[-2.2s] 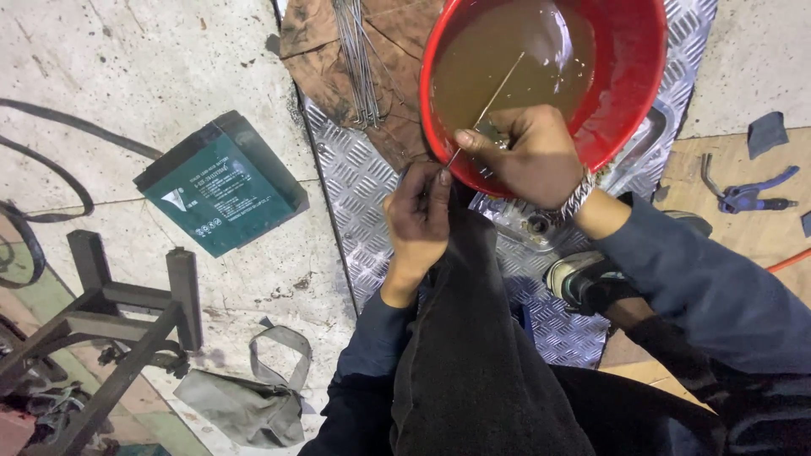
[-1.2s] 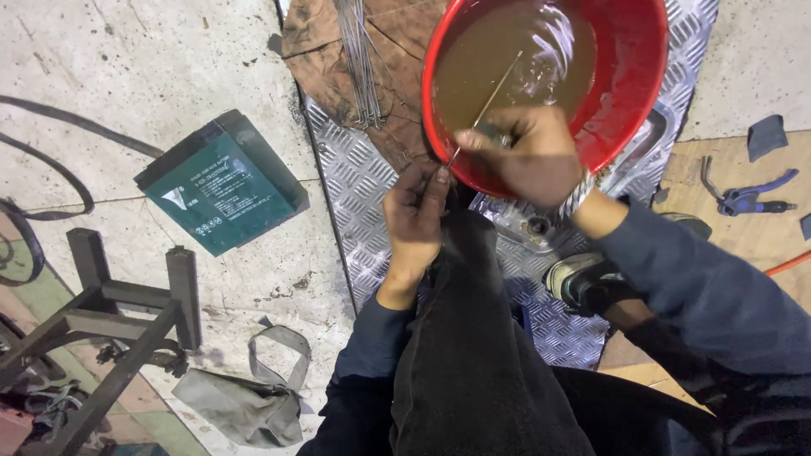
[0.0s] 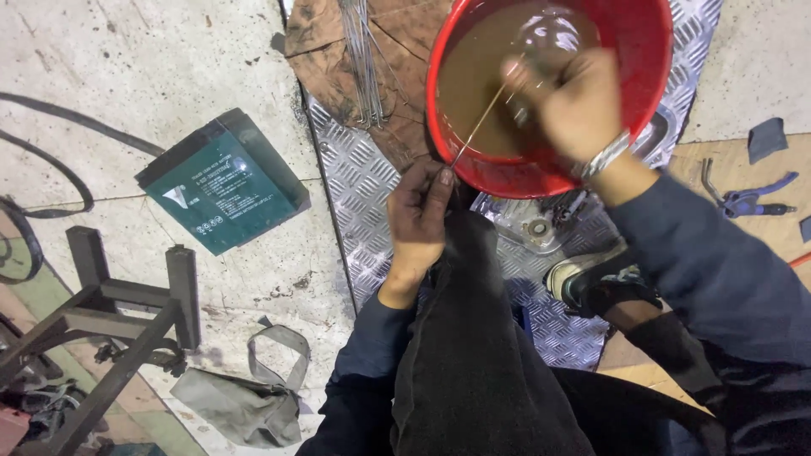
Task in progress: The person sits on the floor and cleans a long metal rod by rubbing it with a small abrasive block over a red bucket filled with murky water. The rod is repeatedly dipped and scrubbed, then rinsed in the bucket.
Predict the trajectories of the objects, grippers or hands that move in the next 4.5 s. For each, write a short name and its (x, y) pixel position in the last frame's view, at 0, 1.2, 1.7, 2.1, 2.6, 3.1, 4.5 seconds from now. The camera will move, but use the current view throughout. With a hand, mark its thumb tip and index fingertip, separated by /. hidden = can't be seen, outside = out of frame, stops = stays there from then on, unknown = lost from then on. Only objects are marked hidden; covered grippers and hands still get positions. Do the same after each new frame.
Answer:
small grey-green abrasive block: (530, 89) (524, 98) (522, 85) (498, 132) (503, 122) (517, 103) (532, 62)
right hand: (497, 70)/(511, 106) (491, 78)/(506, 112) (499, 68)/(514, 93) (459, 121)/(478, 140) (471, 109)/(488, 129) (483, 86)/(502, 112) (532, 81)/(547, 76)

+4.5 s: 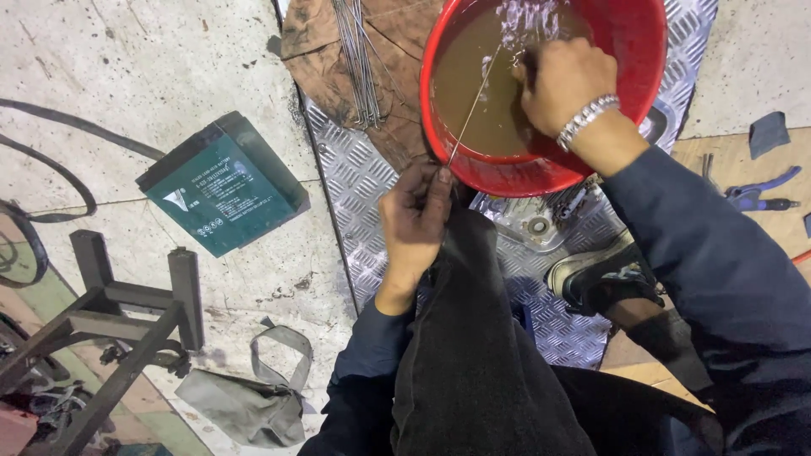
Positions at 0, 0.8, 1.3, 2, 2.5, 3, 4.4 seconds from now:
thin metal rod: (475, 103) (466, 119) (472, 116) stops
small grey-green abrasive block: (527, 63) (491, 116) (487, 128) (490, 140) (495, 127) (510, 93) (501, 117)
right hand: (528, 82)/(542, 77) (462, 100)/(484, 130) (459, 114)/(474, 139) (459, 125)/(477, 139) (463, 110)/(488, 133) (478, 81)/(515, 118) (470, 106)/(504, 138)

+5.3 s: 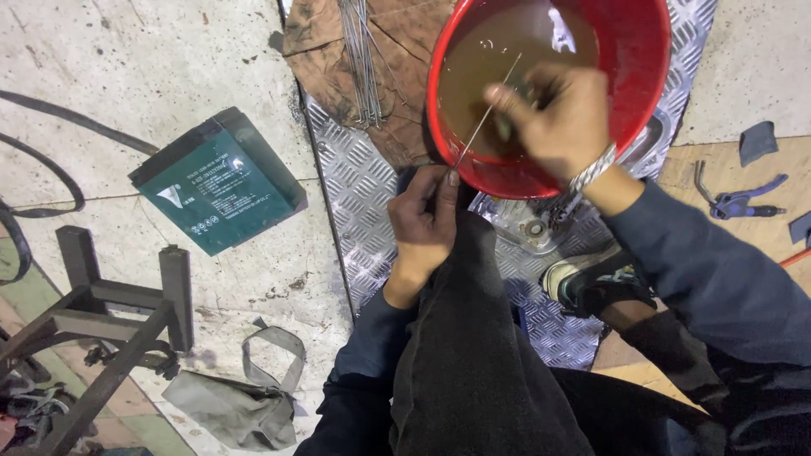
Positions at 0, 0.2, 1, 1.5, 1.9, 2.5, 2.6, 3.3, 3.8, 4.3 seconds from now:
small grey-green abrasive block: (513, 108) (492, 140) (502, 129) (522, 95) (531, 87) (548, 110) (505, 141) (494, 136) (488, 145) (492, 139)
right hand: (483, 96)/(519, 118) (458, 135)/(494, 153) (474, 116)/(509, 144) (489, 83)/(528, 115) (501, 67)/(531, 100) (507, 102)/(521, 111) (476, 139)/(486, 140) (468, 133)/(491, 137) (459, 139)/(497, 163) (460, 131)/(503, 156)

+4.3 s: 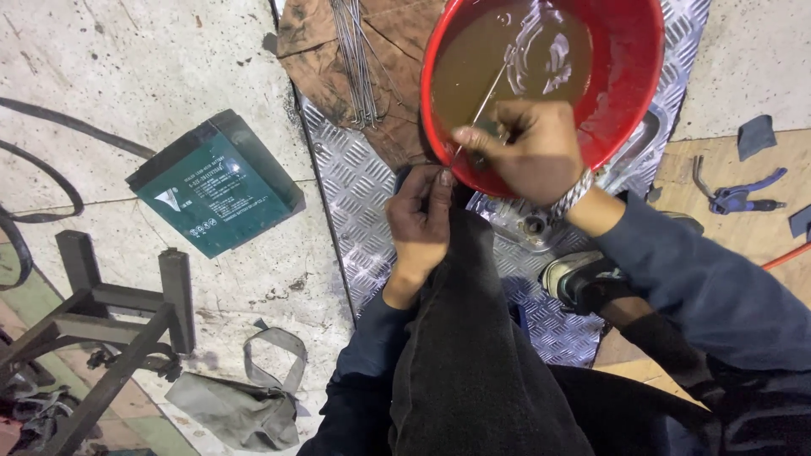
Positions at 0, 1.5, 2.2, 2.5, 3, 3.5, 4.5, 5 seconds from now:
small grey-green abrasive block: (489, 137) (506, 97) (484, 142) (505, 108) (496, 137) (483, 148) (528, 82) (512, 103)
right hand: (457, 129)/(500, 154) (472, 86)/(519, 119) (453, 138)/(485, 159) (475, 92)/(502, 126) (462, 122)/(496, 145) (454, 143)/(492, 162) (488, 74)/(523, 109) (477, 88)/(505, 123)

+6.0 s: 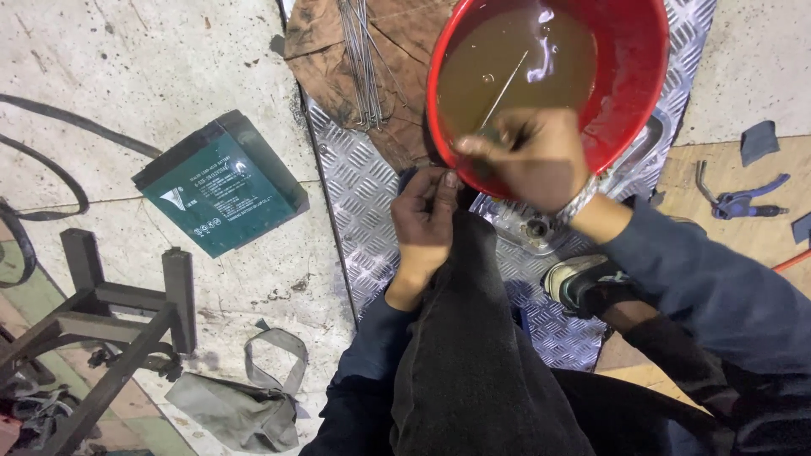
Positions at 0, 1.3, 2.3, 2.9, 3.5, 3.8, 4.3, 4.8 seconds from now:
small grey-green abrasive block: (489, 142) (509, 111) (502, 131) (522, 99) (501, 141) (562, 71) (546, 114) (517, 125)
right hand: (462, 134)/(487, 153) (477, 91)/(503, 129) (469, 115)/(499, 139) (490, 84)/(517, 117) (476, 129)/(509, 152) (540, 63)/(567, 76) (521, 112)/(546, 131) (494, 126)/(502, 130)

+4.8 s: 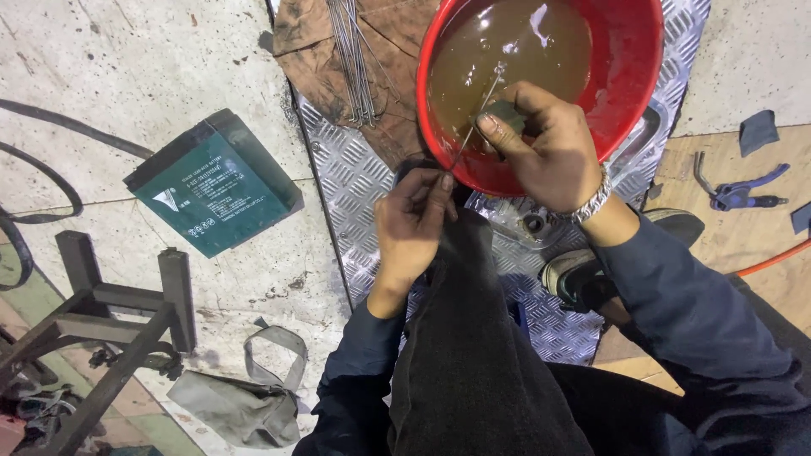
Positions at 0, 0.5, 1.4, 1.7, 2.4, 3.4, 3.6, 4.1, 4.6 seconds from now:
small grey-green abrasive block: (503, 120) (499, 118) (498, 114) (488, 121) (470, 147) (505, 91) (483, 130) (496, 115) (503, 97)
right hand: (480, 122)/(488, 126) (475, 110)/(520, 138) (476, 111)/(504, 129) (468, 116)/(482, 124) (440, 150)/(458, 159) (479, 93)/(521, 122) (456, 127)/(477, 143) (464, 110)/(482, 131) (482, 88)/(502, 118)

